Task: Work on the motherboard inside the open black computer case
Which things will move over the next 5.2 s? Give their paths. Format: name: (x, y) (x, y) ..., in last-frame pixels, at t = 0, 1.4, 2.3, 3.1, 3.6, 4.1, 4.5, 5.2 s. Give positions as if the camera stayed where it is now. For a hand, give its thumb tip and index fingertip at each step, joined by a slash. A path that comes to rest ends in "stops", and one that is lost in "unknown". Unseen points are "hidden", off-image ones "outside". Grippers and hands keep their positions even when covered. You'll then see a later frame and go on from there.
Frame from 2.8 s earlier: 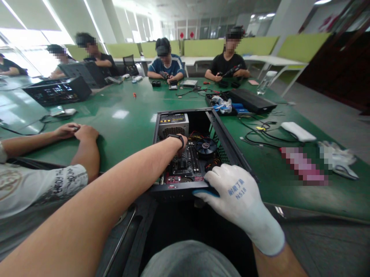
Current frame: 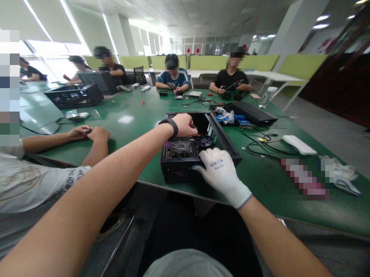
open black computer case: (197, 148) (201, 152) (206, 161) stops
left hand: (194, 133)/(191, 131) (190, 152)/(188, 147) (187, 165)/(188, 156) (186, 165)/(188, 157) (184, 165)/(187, 157) stops
right hand: (195, 166)/(203, 159) (200, 176)/(207, 170) (204, 197)/(210, 192) stops

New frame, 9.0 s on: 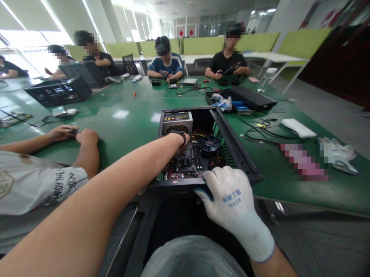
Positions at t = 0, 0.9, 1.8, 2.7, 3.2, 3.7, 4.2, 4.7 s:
open black computer case: (200, 152) (200, 151) (200, 152) (199, 151) (194, 144) (188, 113) (191, 128) (197, 153)
left hand: (179, 156)/(181, 148) (180, 157)/(182, 149) (182, 158)/(182, 149) (186, 155)/(183, 148) (191, 124)/(187, 123) (182, 107)/(178, 105) (183, 124)/(182, 120) (182, 157)/(183, 149)
right hand: (200, 188)/(206, 181) (200, 188)/(206, 180) (200, 189)/(206, 181) (197, 188)/(206, 181) (192, 161)/(202, 154) (186, 118)/(190, 111) (189, 140)/(196, 134) (198, 192)/(203, 183)

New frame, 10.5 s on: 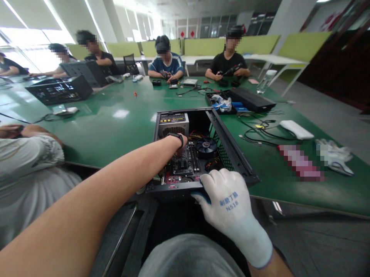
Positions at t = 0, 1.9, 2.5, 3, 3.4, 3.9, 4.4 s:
open black computer case: (197, 154) (196, 154) (194, 150) (185, 114) (184, 108) (191, 135) (196, 152)
left hand: (178, 158)/(180, 150) (183, 157)/(182, 150) (191, 130)/(187, 135) (169, 95)/(174, 109) (159, 101)/(164, 110) (188, 128)/(185, 126) (187, 154)/(185, 147)
right hand: (197, 192)/(203, 184) (197, 192)/(204, 184) (192, 181)/(204, 177) (183, 121)/(189, 114) (185, 117)/(188, 110) (190, 154)/(197, 147) (197, 190)/(203, 184)

